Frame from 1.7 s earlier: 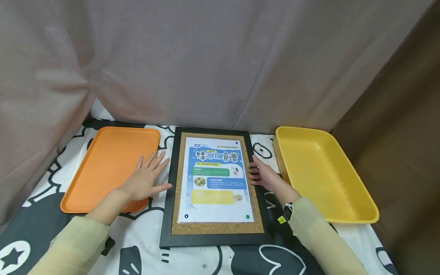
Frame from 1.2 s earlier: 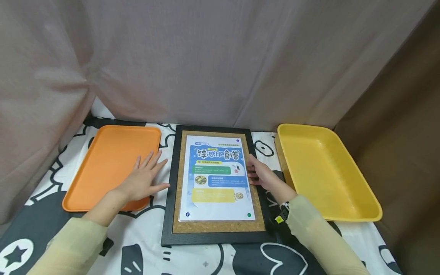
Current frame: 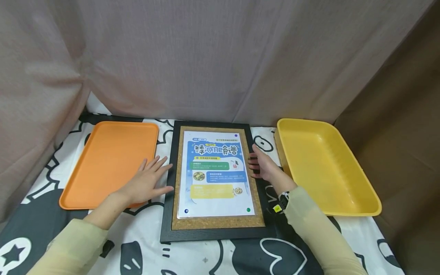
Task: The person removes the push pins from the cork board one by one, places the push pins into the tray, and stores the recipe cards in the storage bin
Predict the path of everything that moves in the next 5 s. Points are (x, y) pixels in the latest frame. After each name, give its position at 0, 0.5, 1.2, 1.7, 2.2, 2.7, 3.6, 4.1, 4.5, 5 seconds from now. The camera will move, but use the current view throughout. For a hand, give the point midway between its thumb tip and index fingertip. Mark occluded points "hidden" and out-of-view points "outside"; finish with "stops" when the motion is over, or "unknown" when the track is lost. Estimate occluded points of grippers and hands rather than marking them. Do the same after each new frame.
dark blue push pin: (186, 211) (186, 211) (186, 211) (186, 210) (186, 210) (186, 211) (160, 159) (140, 146) (134, 148) (132, 150)
left hand: (181, 175) (188, 183) (197, 199) (195, 210) (194, 210) (193, 209) (166, 160) (146, 148) (140, 149) (138, 152)
right hand: (258, 150) (254, 159) (254, 162) stops

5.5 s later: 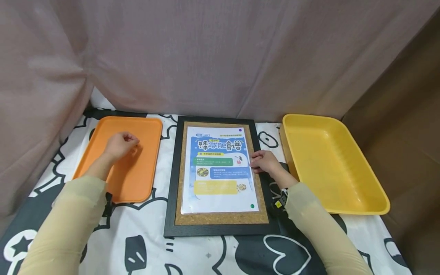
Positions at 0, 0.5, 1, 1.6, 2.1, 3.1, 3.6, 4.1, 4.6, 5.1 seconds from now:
green push pin: (252, 205) (252, 205) (252, 205) hidden hidden hidden (252, 196) (240, 180) (216, 162) (186, 155)
left hand: (146, 141) (199, 153) (250, 185) (260, 204) (259, 203) (260, 204) (258, 195) (247, 179) (224, 162) (194, 152)

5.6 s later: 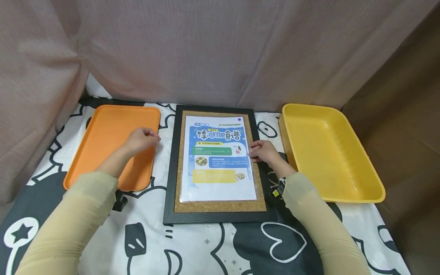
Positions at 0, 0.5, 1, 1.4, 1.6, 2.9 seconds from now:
green push pin: (159, 141) (146, 141) (136, 144) (134, 146) hidden hidden
left hand: (167, 139) (153, 140) (143, 143) (142, 144) (141, 144) (204, 113)

